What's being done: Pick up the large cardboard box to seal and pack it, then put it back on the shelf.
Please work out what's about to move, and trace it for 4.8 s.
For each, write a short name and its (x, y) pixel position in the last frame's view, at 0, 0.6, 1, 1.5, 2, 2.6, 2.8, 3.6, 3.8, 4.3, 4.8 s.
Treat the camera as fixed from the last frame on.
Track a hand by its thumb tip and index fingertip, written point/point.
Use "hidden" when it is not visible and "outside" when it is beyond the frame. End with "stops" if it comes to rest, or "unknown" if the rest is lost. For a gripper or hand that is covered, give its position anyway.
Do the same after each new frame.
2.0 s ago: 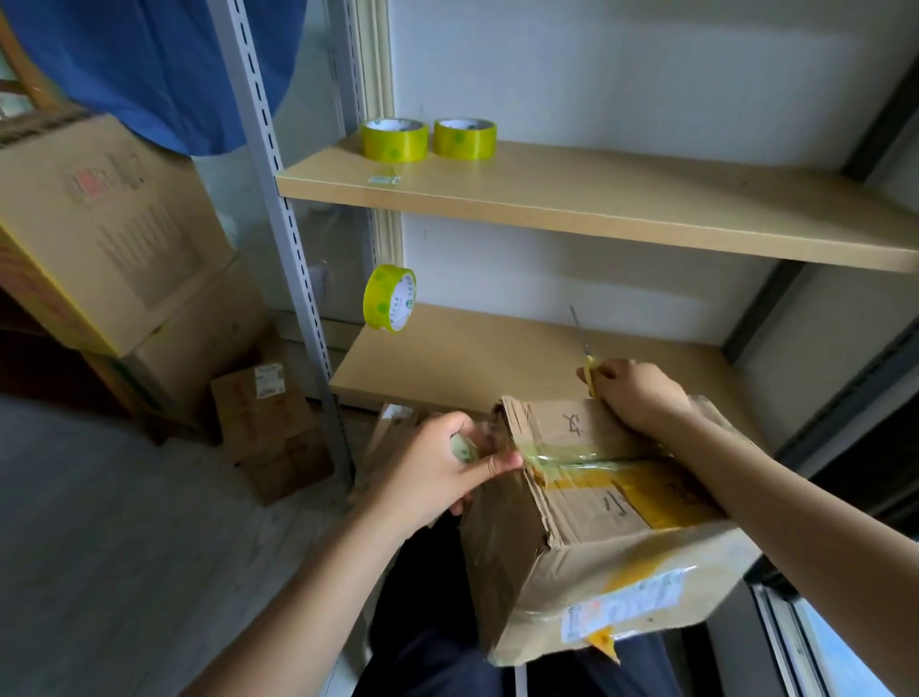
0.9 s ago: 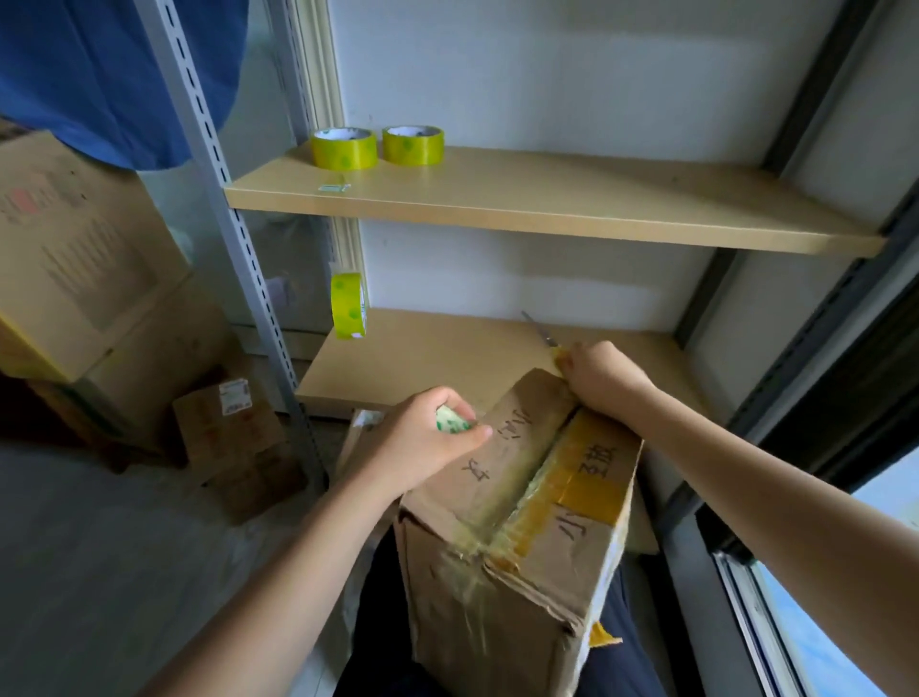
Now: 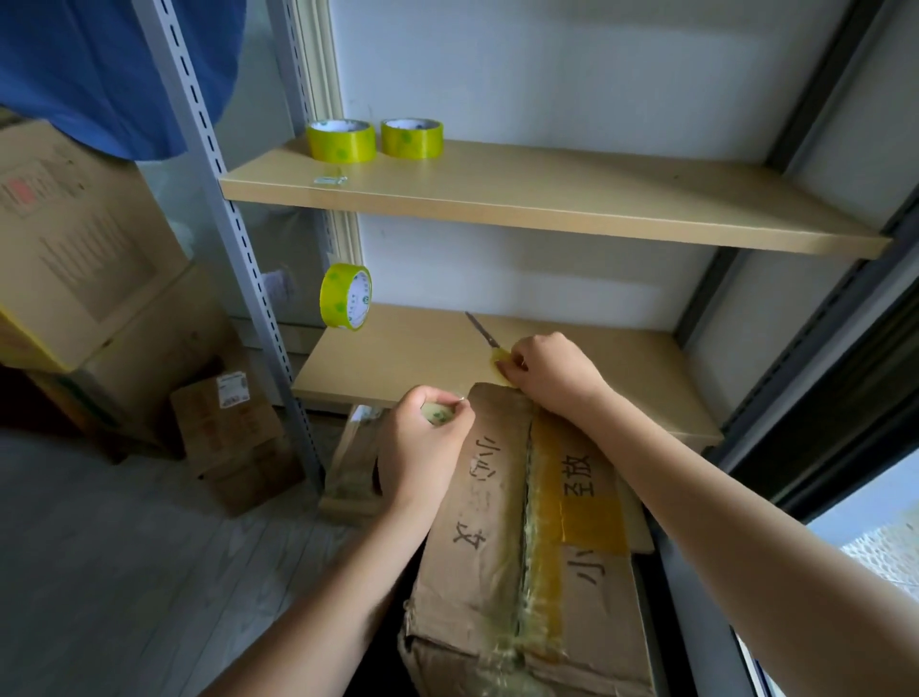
taped cardboard box with handwriting: (528, 553) (549, 490) (550, 477) (432, 692) stops
yellow-handled scissors: (494, 346) (581, 175) (579, 184) stops
clear tape roll with green-printed core: (437, 414) (450, 377) (457, 378) (439, 412) (407, 433) (363, 461) (374, 465) (321, 515) (334, 526) (377, 467) (415, 449)
left hand: (464, 403)/(454, 409) (462, 355)/(468, 363) (473, 359)/(483, 366) (413, 391)/(439, 393) (327, 458)/(347, 447) (370, 404)/(392, 417) (386, 409)/(408, 423) (299, 532)/(305, 507) (285, 519)/(345, 524) (339, 426)/(386, 433) (394, 407)/(426, 415)
right hand: (498, 357)/(525, 374) (586, 186)/(599, 181) (529, 193)/(532, 193) (440, 380)/(427, 376) (340, 450)/(328, 451) (368, 403)/(381, 383) (401, 400)/(407, 405) (478, 376)/(471, 385) (477, 376)/(471, 384) (552, 352)/(541, 359) (561, 372)/(552, 380)

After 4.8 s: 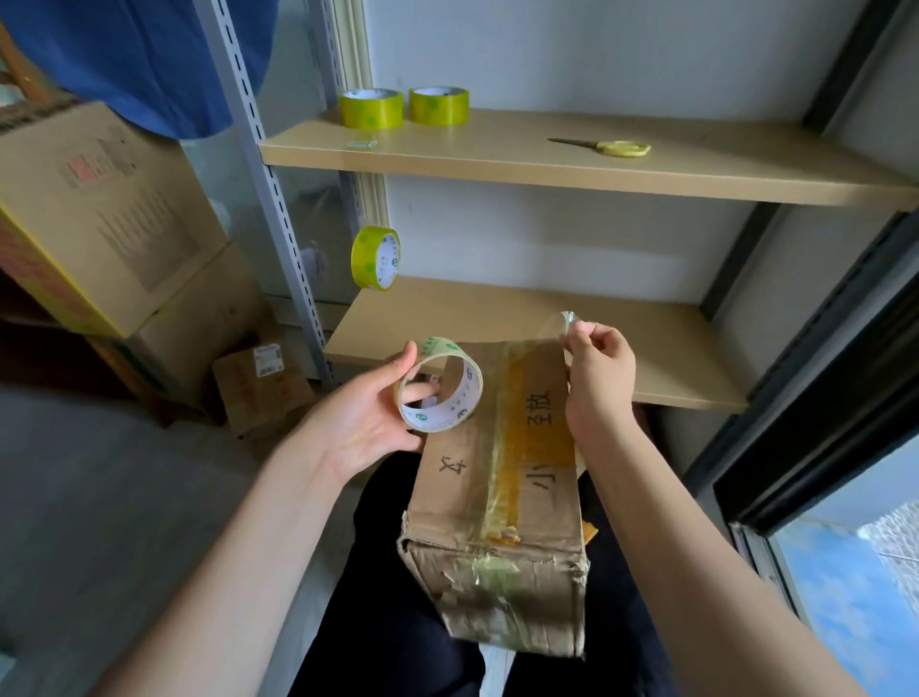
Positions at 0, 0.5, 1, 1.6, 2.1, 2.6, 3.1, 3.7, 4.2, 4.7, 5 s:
taped cardboard box with handwriting: (500, 489) (500, 489) (500, 489) (500, 489) (500, 489) (493, 478) (511, 464) (526, 452) (572, 432) (600, 435) (589, 425)
clear tape roll with green-printed core: (438, 385) (402, 389) (267, 534) (273, 574) (316, 546) (314, 573) (311, 586) (357, 546) (493, 504) (660, 546) (660, 546)
left hand: (419, 346)/(448, 355) (394, 363)/(418, 366) (263, 499)/(235, 532) (291, 570)/(267, 580) (351, 554)/(320, 564) (361, 559)/(348, 566) (359, 574)/(320, 588) (379, 513)/(374, 538) (530, 501)/(480, 519) (555, 403)/(563, 407) (527, 297)/(503, 322)
right hand: (579, 323)/(570, 331) (579, 321)/(581, 329) (494, 468)/(511, 474) (481, 512)/(497, 508) (469, 512)/(489, 494) (416, 545)/(409, 535) (386, 545)/(391, 540) (386, 506)/(378, 469) (519, 475)/(554, 399) (627, 452)/(610, 382) (626, 430)/(707, 357)

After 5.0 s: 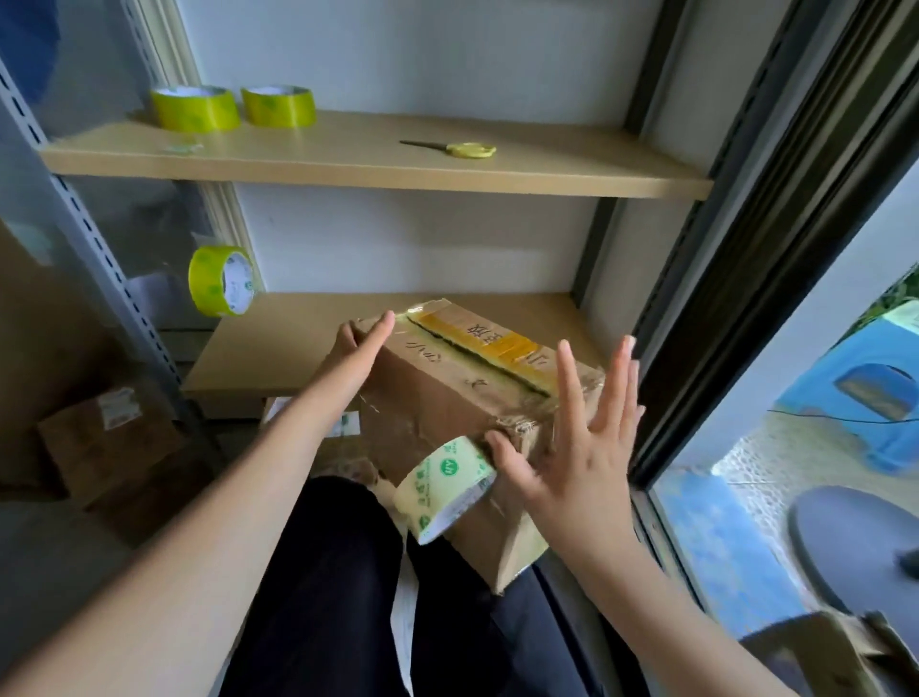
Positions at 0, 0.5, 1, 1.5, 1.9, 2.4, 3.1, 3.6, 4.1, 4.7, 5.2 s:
taped cardboard box with handwriting: (474, 424) (427, 442) (413, 503) (413, 492) (442, 476) (428, 477) stops
yellow-handled scissors: (454, 148) (454, 148) (454, 148) (454, 148) (454, 148) (454, 148) (473, 161) (612, 492) (596, 500) (625, 455) (559, 134)
clear tape roll with green-printed core: (445, 489) (445, 489) (445, 489) (445, 489) (445, 489) (530, 519) (524, 519) (519, 538) (523, 543) (440, 472) (438, 415)
left hand: (390, 305)/(377, 332) (301, 387)/(292, 405) (315, 455)/(302, 466) (322, 437)/(293, 439) (443, 459)/(439, 461) (550, 496)/(532, 476) (549, 497)/(533, 474) (525, 483)/(527, 496) (526, 490)/(530, 497) (438, 418)/(454, 434) (426, 364)/(451, 373)
right hand: (493, 428)/(557, 345) (548, 359)/(546, 330) (516, 446)/(514, 403) (532, 436)/(501, 444) (521, 457)/(519, 411) (543, 259)/(535, 260) (499, 154)/(504, 149) (633, 517)/(624, 521) (603, 513)/(595, 537) (640, 456)/(635, 468) (573, 147)/(585, 152)

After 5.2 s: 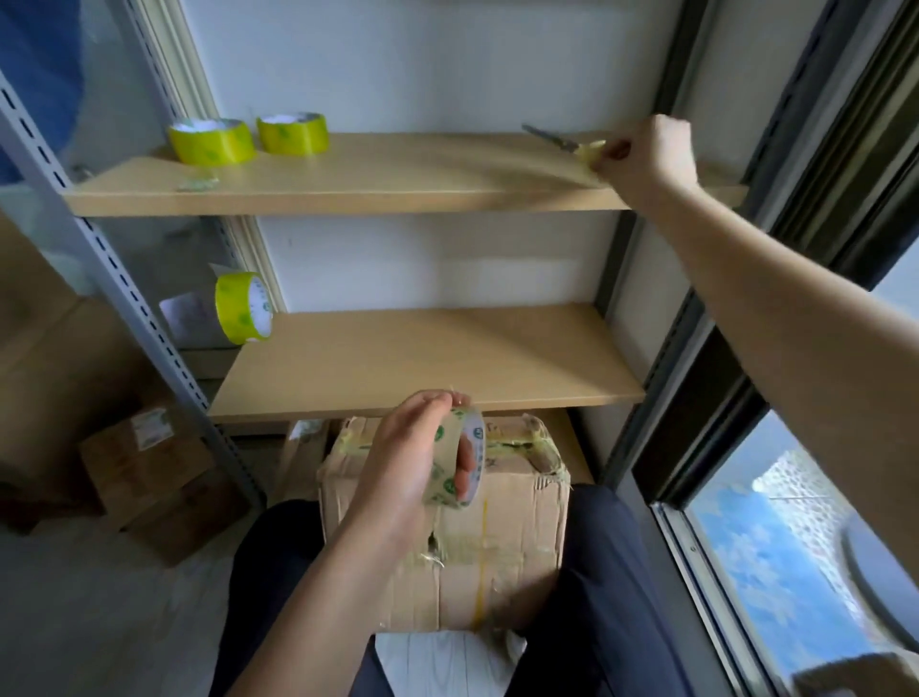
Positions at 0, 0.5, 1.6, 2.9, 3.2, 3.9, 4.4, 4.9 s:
taped cardboard box with handwriting: (452, 525) (451, 530) (459, 538) (448, 533) (447, 530) (449, 529) (441, 535) (430, 529)
yellow-handled scissors: (577, 147) (546, 173) stops
clear tape roll with green-printed core: (458, 457) (459, 456) (428, 482) hidden hidden (394, 446) (281, 476) (281, 506)
left hand: (444, 398)/(470, 408) (445, 397)/(467, 411) (459, 431)/(453, 437) (432, 440)/(403, 463) (438, 415)/(406, 431) (419, 444)/(409, 423) (345, 457)/(269, 459) (340, 462)/(284, 478)
right hand: (592, 159)/(605, 164) (513, 493)/(498, 457) (641, 448)/(647, 467) (501, 459)/(490, 404) (494, 462)/(476, 421) (483, 464)/(472, 408) (473, 478)/(460, 412) (373, 472)/(363, 447)

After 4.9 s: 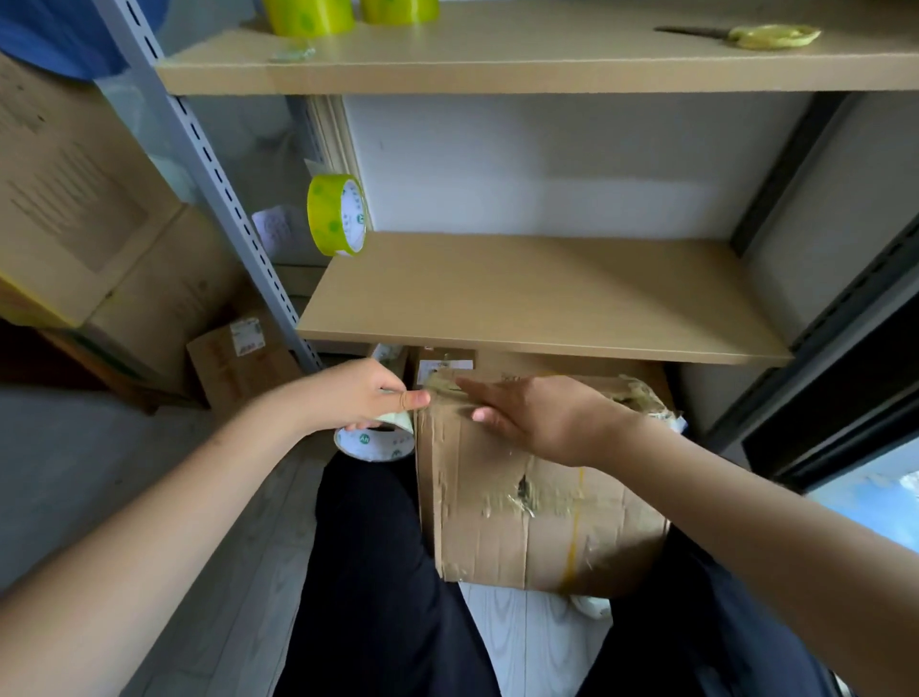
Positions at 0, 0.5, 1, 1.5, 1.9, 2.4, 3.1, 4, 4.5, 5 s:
taped cardboard box with handwriting: (538, 486) (541, 489) (544, 488) (582, 405) (555, 418) (557, 403) (535, 412) (531, 420) stops
yellow-handled scissors: (747, 36) (747, 36) (747, 36) (747, 36) (747, 36) (747, 36) (764, 12) (428, 233) (406, 589) (347, 535)
clear tape roll with green-printed core: (375, 434) (377, 435) (380, 444) (334, 372) (347, 404) (348, 378) (327, 406) (288, 476) (301, 469) (279, 484)
left hand: (436, 396)/(376, 404) (435, 400)/(391, 423) (436, 400)/(386, 427) (413, 320)/(317, 356) (401, 377)/(381, 409) (410, 345)/(448, 309) (366, 377)/(429, 324) (355, 420)/(352, 446) (354, 406)/(365, 433) (336, 418)/(344, 448)
right hand: (473, 412)/(459, 382) (436, 422)/(414, 374) (635, 411)/(625, 419) (747, 336)/(724, 259) (676, 325)/(645, 299) (648, 262)/(717, 298) (772, 8)/(785, 30) (416, 242)/(393, 275) (374, 625)/(397, 629) (315, 535)/(360, 571)

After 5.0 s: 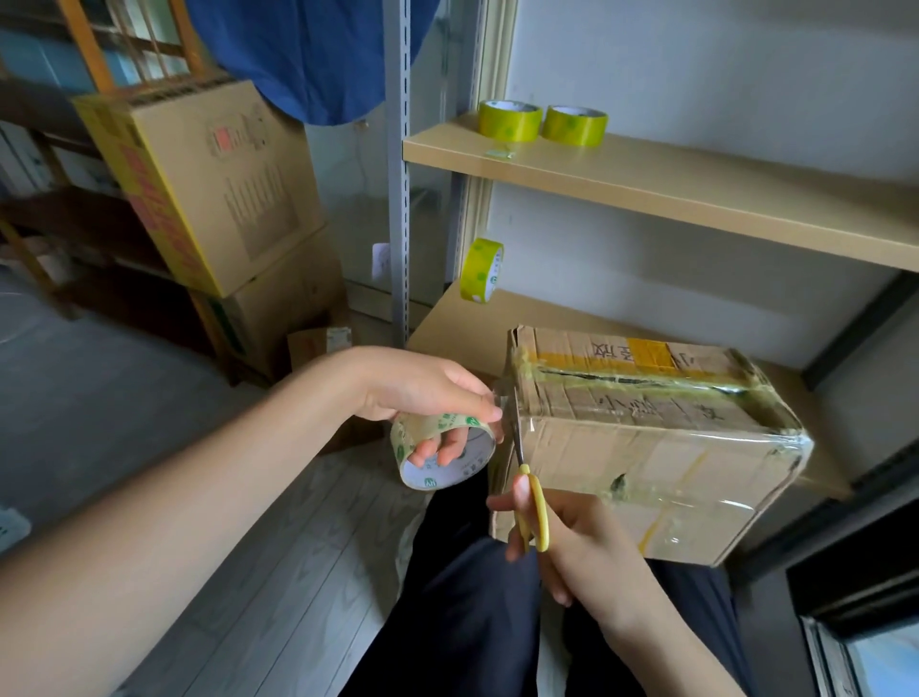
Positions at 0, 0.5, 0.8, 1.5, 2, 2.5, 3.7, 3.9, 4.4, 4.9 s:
taped cardboard box with handwriting: (643, 448) (643, 448) (576, 413) (582, 416) (582, 416) (582, 416) (578, 417) (581, 411) (575, 413) (573, 417)
yellow-handled scissors: (527, 481) (683, 307) (551, 333) (519, 325) (697, 398) (709, 412) (724, 408) stops
clear tape roll with green-printed core: (442, 447) (446, 446) (447, 434) (452, 415) (479, 381) (555, 353) (570, 326) (574, 326) (545, 278) (530, 313)
left hand: (499, 410)/(490, 436) (493, 428)/(489, 448) (475, 404)/(480, 416) (472, 384)/(479, 395) (499, 354)/(508, 364) (569, 322)/(576, 336) (583, 291)/(590, 301) (584, 291)/(592, 302) (571, 303)/(572, 290) (539, 308)/(546, 313)
right hand: (518, 470)/(495, 526) (639, 338)/(640, 359) (545, 343)/(564, 337) (534, 335)/(520, 314) (712, 425)/(712, 427) (706, 421)/(717, 430) (616, 344)/(606, 352) (607, 363)/(664, 317) (632, 401)/(665, 391) (649, 407)/(654, 403)

